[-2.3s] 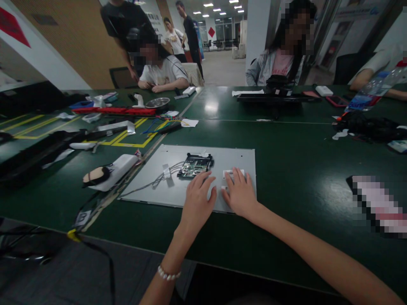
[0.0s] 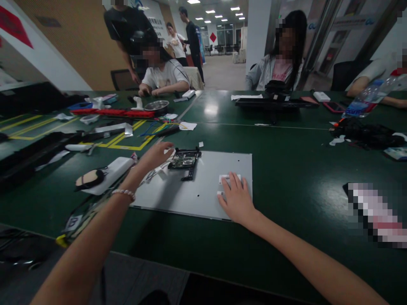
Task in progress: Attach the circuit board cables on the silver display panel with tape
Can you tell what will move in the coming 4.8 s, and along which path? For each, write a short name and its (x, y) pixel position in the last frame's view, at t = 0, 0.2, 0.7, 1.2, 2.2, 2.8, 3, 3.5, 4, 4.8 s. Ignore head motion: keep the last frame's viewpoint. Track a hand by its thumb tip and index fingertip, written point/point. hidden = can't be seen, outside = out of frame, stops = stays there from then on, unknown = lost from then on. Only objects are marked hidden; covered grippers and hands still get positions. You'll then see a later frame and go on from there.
silver display panel: (189, 181) (189, 181) (189, 181) (189, 181) (186, 184) (200, 186) (204, 187) (215, 190) (231, 193) (253, 196)
left hand: (177, 147)/(176, 143) (163, 166)/(160, 159) (161, 150)/(163, 148) (195, 144)/(194, 146) unknown
right hand: (218, 194)/(222, 178) (219, 195)/(223, 179) (218, 195)/(222, 179) (219, 194)/(222, 178) (221, 198)/(224, 181) (267, 178)/(264, 168) (279, 173)/(270, 166) (290, 170)/(280, 165) (296, 170)/(296, 161) (301, 177)/(306, 166)

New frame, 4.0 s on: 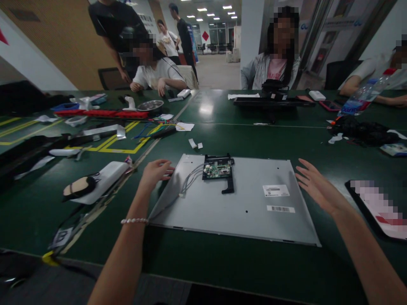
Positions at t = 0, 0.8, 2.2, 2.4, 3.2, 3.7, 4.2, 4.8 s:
silver display panel: (235, 195) (262, 198) (264, 200) stops
circuit board in black bracket with cables: (218, 169) (218, 169) (270, 191) (273, 192) (266, 194) stops
left hand: (172, 163)/(172, 163) (197, 166)/(198, 166) (214, 171)/(216, 164) (229, 187)/(232, 169) (221, 196)/(229, 175) (218, 193)/(226, 175) (208, 161)/(211, 152) (200, 146)/(200, 147)
right hand: (302, 169)/(300, 160) (305, 176)/(309, 164) (286, 204)/(283, 199) (295, 196)/(290, 184) (286, 196)/(286, 174) (275, 209)/(273, 174) (281, 195)/(278, 172) (281, 195)/(276, 174)

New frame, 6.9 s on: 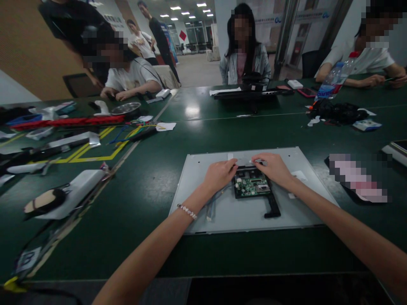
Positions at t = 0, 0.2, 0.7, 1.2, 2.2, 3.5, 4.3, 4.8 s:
long strip of tape: (230, 157) (231, 157) (231, 156) (230, 161) (222, 166) (224, 188) stops
left hand: (236, 167)/(236, 163) (236, 167)/(236, 166) (236, 167)/(236, 165) (226, 161)/(231, 156) (218, 157)/(220, 154) (220, 177)/(225, 176) (224, 184)/(228, 187) (224, 190)/(229, 187)
right hand: (256, 162)/(250, 162) (257, 166)/(252, 167) (259, 167)/(252, 168) (260, 163)/(253, 160) (262, 164)/(253, 158) (234, 201)/(231, 202) (232, 204)/(226, 202) (232, 206)/(225, 203)

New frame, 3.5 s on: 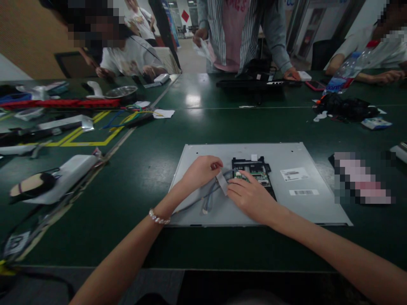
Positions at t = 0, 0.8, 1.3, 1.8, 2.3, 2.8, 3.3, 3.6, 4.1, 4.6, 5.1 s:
silver display panel: (248, 182) (248, 182) (248, 182) (248, 182) (248, 182) (251, 184) (244, 183) (217, 178) (196, 182) (173, 179) (172, 177)
circuit board in black bracket with cables: (252, 174) (252, 174) (252, 174) (252, 174) (252, 174) (252, 174) (252, 174) (252, 174) (252, 174) (252, 174) (166, 168)
long strip of tape: (222, 182) (223, 180) (224, 180) (223, 184) (218, 184) (111, 170) stops
left hand: (218, 170)/(223, 169) (222, 178)/(225, 180) (221, 184)/(226, 180) (223, 189)/(227, 176) (225, 182)/(225, 162) (198, 157)/(191, 146) (201, 160)/(193, 153) (178, 147)/(168, 141) (185, 145)/(173, 134) (208, 159)/(199, 144) (185, 169)/(179, 157)
right hand: (232, 195)/(228, 196) (229, 198)/(223, 196) (229, 200)/(221, 197) (226, 215)/(216, 209) (305, 158)/(311, 145) (311, 166)/(316, 168) (299, 171)/(300, 166) (278, 186)/(274, 170) (258, 213)/(244, 186) (227, 214)/(219, 184) unknown

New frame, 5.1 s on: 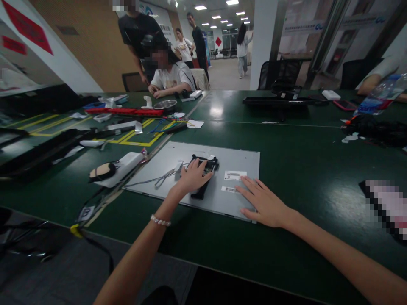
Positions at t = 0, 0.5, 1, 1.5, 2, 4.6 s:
silver display panel: (201, 177) (200, 176) (200, 176) (200, 176) (200, 176) (222, 184)
circuit board in black bracket with cables: (202, 169) (197, 156) stops
left hand: (211, 172)/(207, 161) (208, 156)/(202, 150) (207, 151)/(200, 141) (207, 140)/(204, 136) (171, 151)/(171, 146) (172, 151)/(170, 155)

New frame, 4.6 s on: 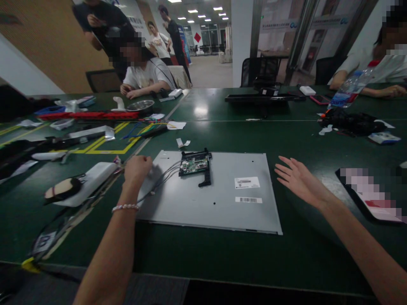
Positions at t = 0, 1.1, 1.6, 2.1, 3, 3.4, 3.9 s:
silver display panel: (209, 188) (230, 189) (242, 189) (249, 191) stops
circuit board in black bracket with cables: (195, 164) (195, 164) (195, 164) (195, 164) (235, 165) (250, 178) (253, 183)
left hand: (151, 158)/(150, 164) (178, 162)/(169, 168) (186, 163)/(180, 169) (192, 164)/(186, 170) (228, 180)/(225, 153) (238, 193)/(240, 163) (240, 200)/(244, 166)
right hand: (292, 160)/(280, 157) (300, 154)/(294, 151) (298, 158)/(299, 150) (288, 175)/(290, 162) (289, 173)/(291, 162) unknown

